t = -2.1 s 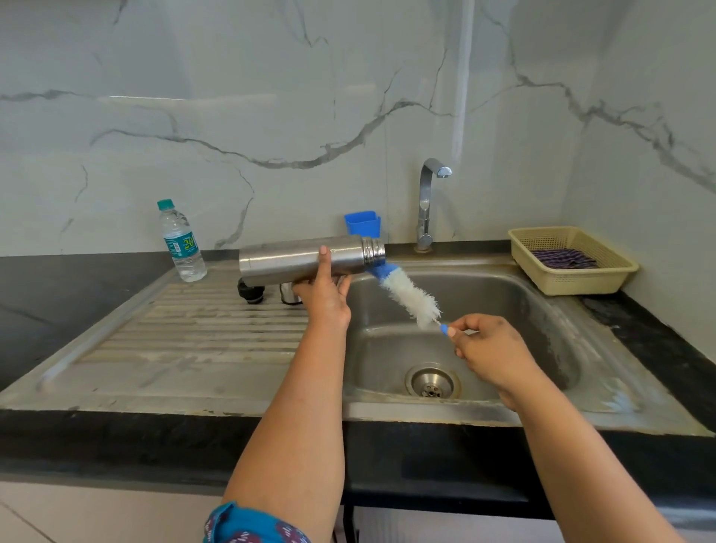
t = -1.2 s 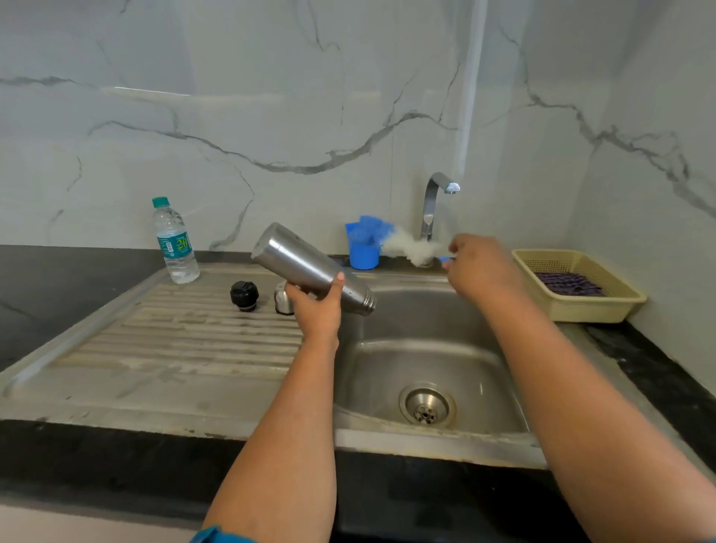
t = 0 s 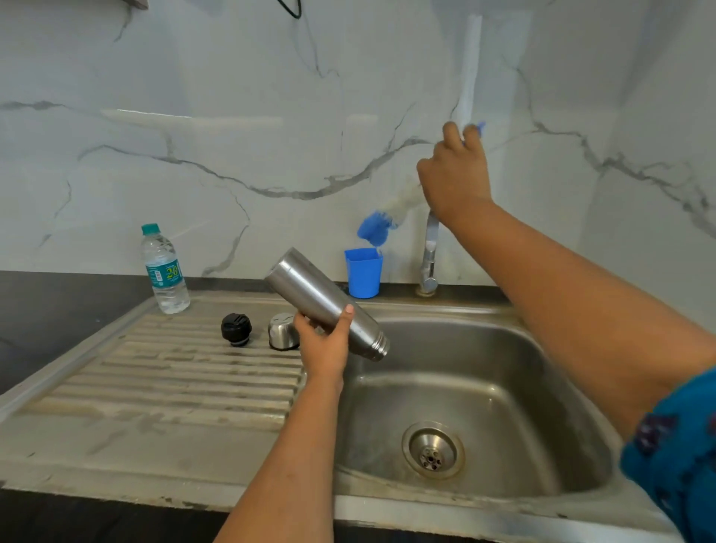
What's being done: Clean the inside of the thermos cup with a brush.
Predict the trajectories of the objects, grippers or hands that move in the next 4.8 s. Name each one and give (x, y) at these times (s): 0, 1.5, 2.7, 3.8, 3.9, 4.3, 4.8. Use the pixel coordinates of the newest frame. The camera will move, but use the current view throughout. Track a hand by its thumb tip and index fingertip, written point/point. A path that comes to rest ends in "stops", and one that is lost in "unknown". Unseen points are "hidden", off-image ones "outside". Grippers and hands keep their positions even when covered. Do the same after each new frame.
stainless steel thermos: (327, 305) (349, 327) (329, 321) (339, 314) (354, 318) (346, 312) (335, 320)
blue and white bottle brush: (411, 198) (398, 327) (421, 367) (432, 361) (418, 342) (431, 354) (422, 363)
left hand: (351, 309)/(316, 304) (346, 319)/(341, 319) (329, 311)/(330, 312) (338, 316)/(335, 310) (347, 319)/(347, 310) (340, 317)/(336, 307) (345, 321)/(337, 312)
right hand: (451, 197)/(450, 200) (435, 367)/(418, 348) (463, 408)/(441, 391) (473, 405)/(450, 386) (450, 387)/(431, 368) (471, 403)/(449, 384) (458, 399)/(439, 381)

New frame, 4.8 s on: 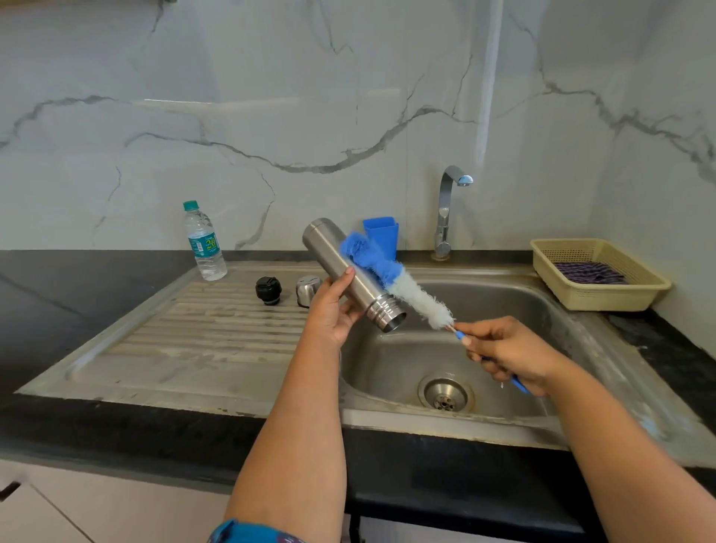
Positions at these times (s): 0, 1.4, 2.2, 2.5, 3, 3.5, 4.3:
stainless steel thermos: (354, 274) (375, 283) (348, 272) (385, 293) (363, 283) (375, 308) (367, 300)
blue and white bottle brush: (430, 308) (432, 279) (455, 311) (445, 284) (454, 308) (466, 274) (396, 200)
left hand: (361, 274)/(355, 268) (377, 276)/(370, 272) (341, 269)/(348, 266) (389, 283)/(386, 281) (357, 268)/(368, 276) (395, 308)/(367, 293) (389, 303)/(356, 287)
right hand: (461, 338)/(444, 323) (450, 303)/(441, 313) (479, 330)/(475, 345) (460, 306)/(452, 318) (474, 325)/(467, 340) (496, 288)/(488, 296) (420, 190)/(413, 196)

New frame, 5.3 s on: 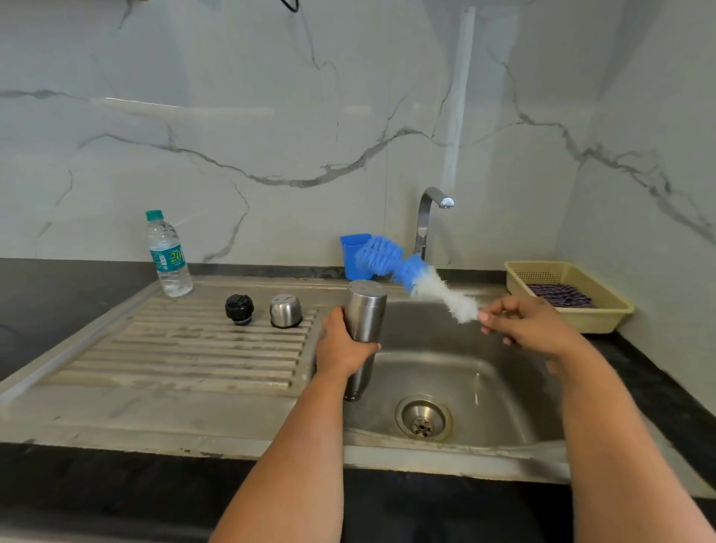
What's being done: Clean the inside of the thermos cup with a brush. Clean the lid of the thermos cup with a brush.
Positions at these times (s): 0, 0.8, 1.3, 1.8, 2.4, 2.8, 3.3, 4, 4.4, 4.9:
stainless steel thermos: (361, 334) (360, 335) (366, 337) (365, 327) (360, 329) (326, 317) (174, 269) (123, 284) (143, 283) (139, 283)
blue and white bottle brush: (451, 299) (456, 328) (466, 331) (460, 327) (465, 303) (427, 325) (298, 301) (246, 313) (249, 308) (252, 303)
left hand: (383, 345)/(351, 315) (378, 350)/(350, 310) (386, 348)/(357, 308) (382, 343)/(354, 307) (381, 336)/(348, 306) (345, 310)/(301, 299) (194, 265)/(143, 245) (148, 281)/(99, 267) (161, 283)/(118, 260) (162, 292)/(101, 270)
right hand: (478, 317)/(480, 319) (487, 347)/(494, 353) (490, 348)/(497, 352) (486, 346)/(492, 351) (488, 322)/(492, 326) (449, 343)/(449, 353) (311, 322)/(312, 334) (260, 335)/(259, 343) (263, 329)/(263, 339) (266, 326)/(265, 335)

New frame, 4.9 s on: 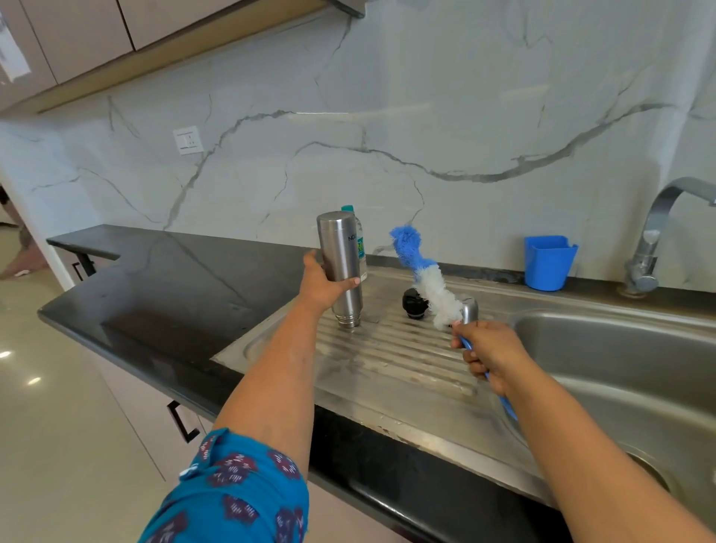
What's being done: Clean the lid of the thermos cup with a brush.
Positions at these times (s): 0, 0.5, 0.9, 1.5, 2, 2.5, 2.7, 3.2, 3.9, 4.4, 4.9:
blue and white bottle brush: (442, 301) (524, 285) (545, 281) (666, 216) (603, 210) (592, 192) (627, 178) (637, 347) (690, 357) stops
black thermos stopper lid: (415, 302) (418, 300) (416, 294) (551, 321) (548, 325) (553, 330) (552, 329) (537, 324) (536, 325) (539, 326) (555, 320)
left hand: (359, 280)/(314, 255) (431, 303)/(412, 282) (425, 296)/(406, 288) (560, 317)/(551, 322) (552, 320)/(544, 319) (557, 326)/(547, 322) (556, 326)/(547, 322) (533, 313)/(539, 315) (553, 327)/(524, 316) (556, 326)/(535, 317) (568, 320)/(543, 311)
right hand: (455, 326)/(453, 335) (536, 308)/(536, 317) (556, 299)/(554, 311) (715, 230)/(702, 216) (637, 189)/(632, 188) (628, 165)/(629, 171) (688, 141)/(684, 151) outside/(699, 380) outside outside (698, 364)/outside

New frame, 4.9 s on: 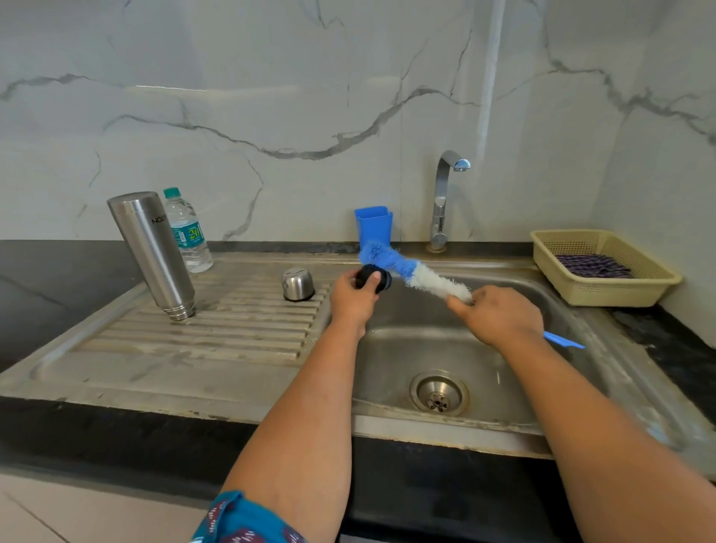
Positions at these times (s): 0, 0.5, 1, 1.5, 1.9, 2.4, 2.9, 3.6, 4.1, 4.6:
blue and white bottle brush: (450, 289) (437, 292) (429, 276) (414, 283) (413, 274) (412, 286) (426, 286) (424, 288) (422, 288) (419, 280)
black thermos stopper lid: (373, 279) (354, 277) (356, 269) (334, 272) (348, 264) (335, 274) (349, 277) (346, 280) (357, 275) (353, 270)
left hand: (374, 276)/(359, 273) (363, 273)/(348, 268) (357, 269)/(344, 265) (336, 266)/(329, 265) (347, 265)/(333, 258) (344, 271)/(329, 264) (365, 278)/(344, 273) (364, 279)/(347, 267) (373, 283)/(351, 267) (366, 267)/(345, 262)
right hand: (450, 294)/(472, 312) (441, 294)/(467, 314) (458, 297)/(453, 294) (452, 298)/(444, 298) (448, 290)/(440, 285) (446, 296)/(438, 293) (458, 299)/(452, 295) (459, 300)/(451, 297) (452, 301)/(446, 303) (450, 296)/(443, 292)

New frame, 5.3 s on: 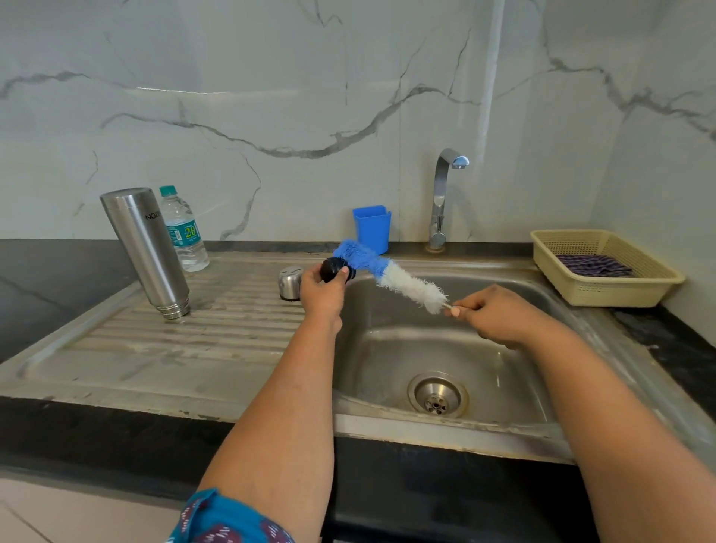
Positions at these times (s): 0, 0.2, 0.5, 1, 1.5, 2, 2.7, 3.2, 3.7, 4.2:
blue and white bottle brush: (420, 290) (424, 285) (428, 280) (420, 290) (433, 289) (436, 290) (419, 290) (438, 280) (428, 293) (427, 292)
black thermos stopper lid: (337, 270) (365, 272) (357, 257) (343, 260) (342, 269) (347, 269) (347, 274) (352, 278) (349, 274) (355, 272)
left hand: (351, 273)/(334, 265) (371, 276)/(358, 264) (343, 253)/(356, 258) (357, 266)/(332, 258) (347, 267)/(334, 271) (346, 264)/(345, 272) (338, 268)/(348, 271) (372, 282)/(351, 272) (369, 279)/(342, 266) (371, 277)/(345, 269)
right hand: (450, 306)/(443, 310) (451, 302)/(447, 304) (458, 293)/(450, 295) (452, 299)/(442, 307) (464, 302)/(459, 314) (466, 301)/(464, 313) (446, 307)/(441, 311) (466, 293)/(460, 299) (457, 309)/(450, 310) (458, 309)/(448, 315)

